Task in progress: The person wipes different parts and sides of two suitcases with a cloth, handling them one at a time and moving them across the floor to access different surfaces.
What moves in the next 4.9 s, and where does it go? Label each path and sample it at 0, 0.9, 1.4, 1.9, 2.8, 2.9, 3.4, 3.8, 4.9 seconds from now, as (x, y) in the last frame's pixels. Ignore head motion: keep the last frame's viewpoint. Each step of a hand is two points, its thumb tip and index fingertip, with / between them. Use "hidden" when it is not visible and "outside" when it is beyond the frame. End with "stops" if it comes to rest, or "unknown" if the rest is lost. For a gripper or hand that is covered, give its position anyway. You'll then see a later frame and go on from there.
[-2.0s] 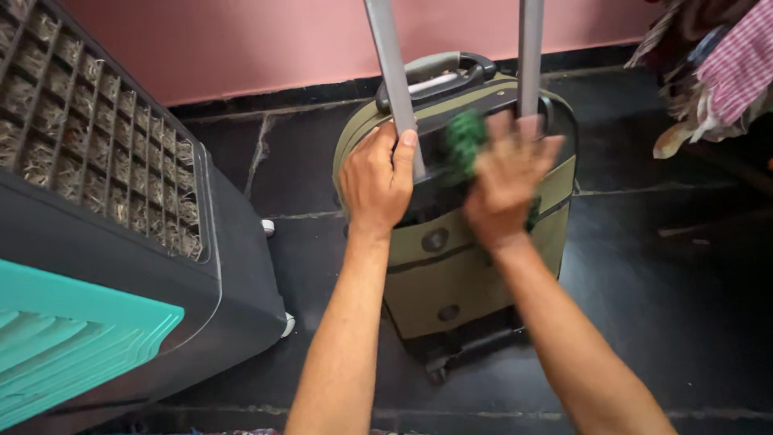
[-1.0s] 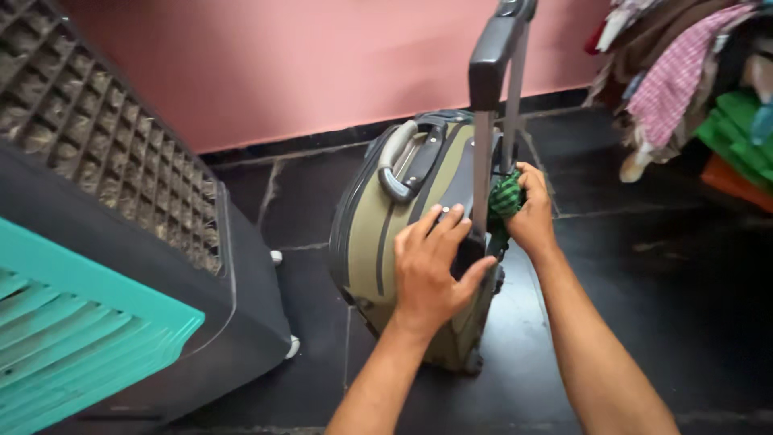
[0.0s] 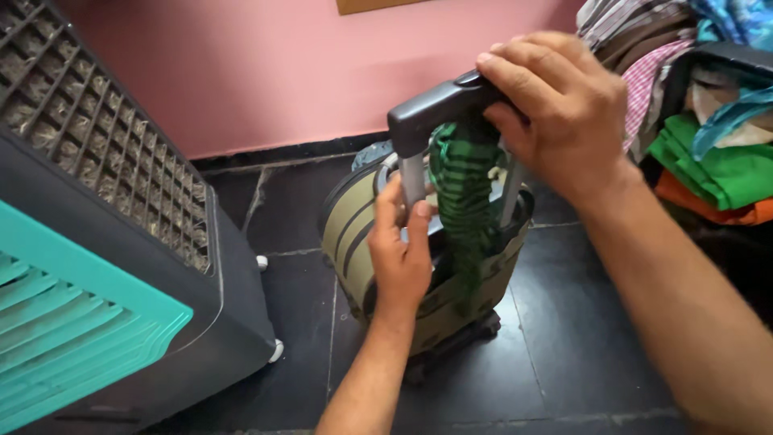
olive green wheeled suitcase: (429, 248) (425, 260) (415, 255) (420, 279) (416, 274) (418, 275) (411, 258) (416, 253) (410, 248)
green and black checked cloth: (466, 193) (486, 121) (435, 259) (413, 148) (393, 80) (412, 117) (440, 209) (515, 85) (466, 271)
left hand: (424, 205)/(414, 180) (408, 178)/(421, 165) (369, 231)/(395, 228) (399, 238)/(407, 227) (415, 242)/(412, 209) (405, 240)/(393, 203) (412, 241)/(395, 212) (408, 236)/(396, 216) (328, 245)/(322, 240)
right hand: (490, 111)/(484, 61) (571, 33)/(580, 45) (422, 269)/(437, 263) (430, 118)/(467, 90) (413, 63)/(475, 12) (414, 143)/(461, 99) (446, 226)/(480, 198) (539, 55)/(593, 21) (427, 310)/(447, 285)

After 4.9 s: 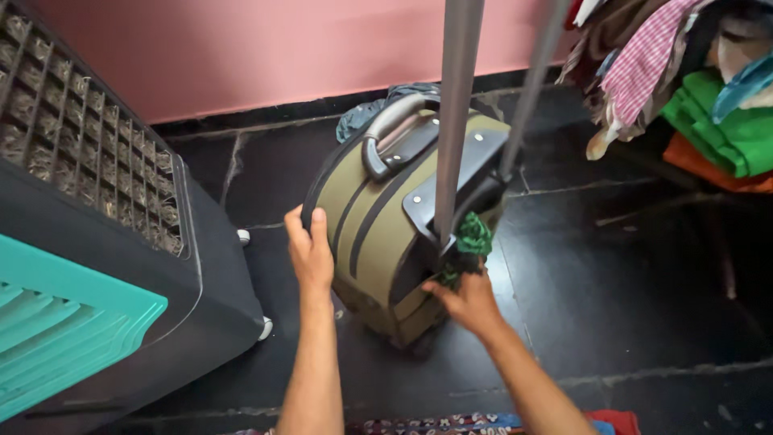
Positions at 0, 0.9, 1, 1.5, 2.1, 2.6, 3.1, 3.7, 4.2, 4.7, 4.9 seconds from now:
olive green wheeled suitcase: (408, 217) (413, 220) (414, 218) (389, 220) (404, 218) (442, 237) (464, 264) (443, 277) (443, 273) (441, 273) (441, 260)
green and black checked cloth: (469, 242) (459, 262) (440, 287) (441, 286) (445, 283) (567, 236) (609, 228) (555, 227) (466, 210) (468, 191) (626, 81)
left hand: (319, 214)/(311, 208) (443, 159)/(426, 148) (425, 155)/(414, 151) (315, 175)/(304, 161) (320, 221)/(314, 219) (445, 342)/(423, 320) (399, 225)/(380, 205) (469, 197)/(456, 164) (441, 200)/(408, 135) (440, 199)/(412, 140) (436, 198)/(412, 142)
right hand: (427, 283)/(447, 256) (443, 292)/(453, 277) (435, 319)/(442, 305) (429, 318)/(434, 292) (391, 296)/(420, 283) (542, 254)/(544, 246) (589, 241)/(594, 226) (629, 281)/(607, 250) (533, 241)/(507, 206) (502, 226)/(485, 195) (606, 122)/(638, 79)

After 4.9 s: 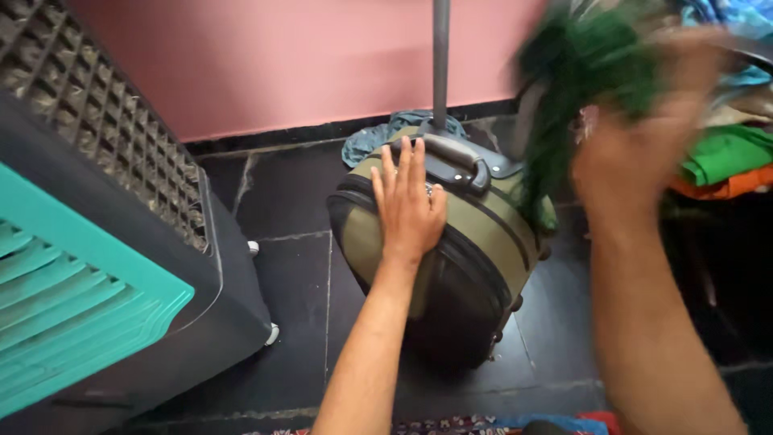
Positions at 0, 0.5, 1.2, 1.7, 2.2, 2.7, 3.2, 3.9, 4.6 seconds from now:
green and black checked cloth: (580, 85) (444, 150) (471, 251) (457, 196) (455, 185) stops
left hand: (437, 188)/(418, 140) (441, 185)/(427, 154) (434, 186)/(438, 158) stops
right hand: (568, 116)/(587, 82) (455, 183)/(470, 132) (475, 295)/(489, 279) (473, 209)/(482, 193) (460, 194)/(470, 151) (461, 196)/(462, 159) stops

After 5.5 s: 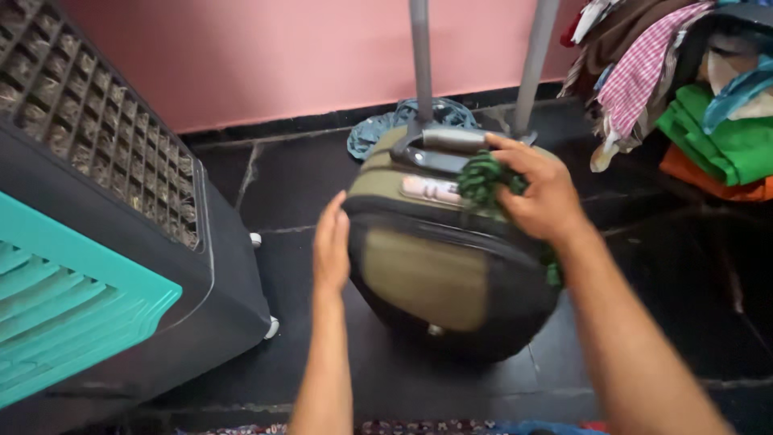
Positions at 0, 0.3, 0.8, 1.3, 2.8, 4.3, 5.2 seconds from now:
olive green wheeled suitcase: (453, 239) (485, 234) (489, 226) (487, 224) (476, 225) (478, 243) (477, 242)
green and black checked cloth: (487, 184) (537, 170) (455, 241) (472, 218) (633, 179) (496, 157) (492, 143)
left hand: (344, 216)/(343, 196) (429, 313)/(370, 264) (428, 179)/(439, 158) (415, 179)/(430, 162) (460, 196)/(456, 167) (457, 197)/(436, 146) (431, 170)/(425, 153)
right hand: (502, 188)/(495, 154) (550, 179)/(536, 132) (427, 282)/(416, 259) (434, 282)/(424, 258) (645, 177)/(656, 170) (504, 164)/(510, 148) (501, 166)/(493, 127)

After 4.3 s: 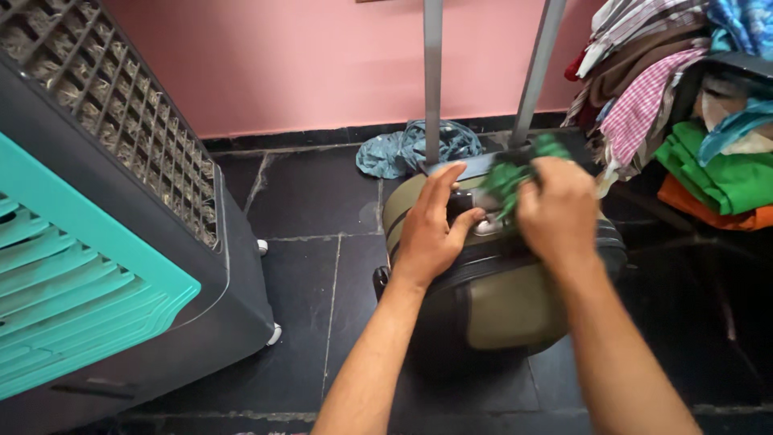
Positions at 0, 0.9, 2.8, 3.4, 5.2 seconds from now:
olive green wheeled suitcase: (501, 260) (498, 259) (498, 263) (521, 315) (483, 300)
green and black checked cloth: (517, 178) (515, 165) (537, 192) (553, 252) outside
left hand: (481, 215)/(463, 166) (455, 188)/(450, 172) unknown
right hand: (525, 184)/(531, 170) (523, 186)/(517, 150) (533, 220)/(536, 192) (521, 293)/(539, 267) (623, 28)/outside

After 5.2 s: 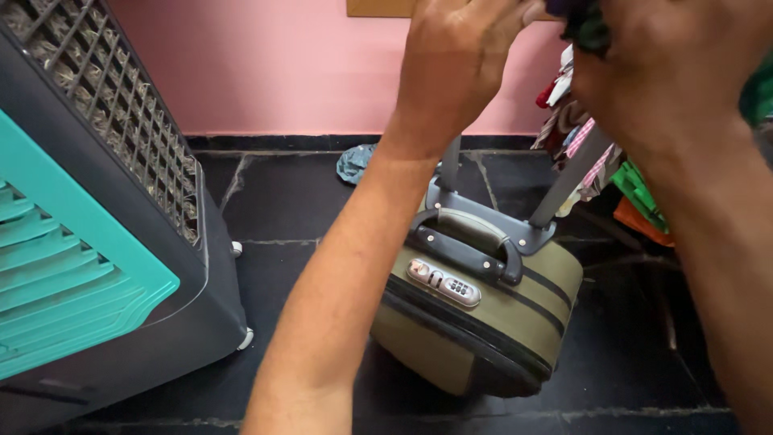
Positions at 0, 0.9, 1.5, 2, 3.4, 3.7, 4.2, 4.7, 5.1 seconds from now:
olive green wheeled suitcase: (471, 290) (472, 288) (473, 285) (468, 280) (471, 272) (471, 275) (470, 266) (466, 272) (490, 262)
green and black checked cloth: (587, 27) (570, 39) (584, 35) (600, 39) (552, 180) (575, 194) (574, 259) (583, 250) (587, 197)
right hand: (599, 64)/(615, 24) (600, 46)/(590, 21) (577, 61)/(591, 19) (609, 59)/(607, 23) (528, 159)/(521, 133) (554, 177)/(546, 150) (543, 214)/(531, 184) (577, 233)/(574, 219) (573, 189)/(578, 190)

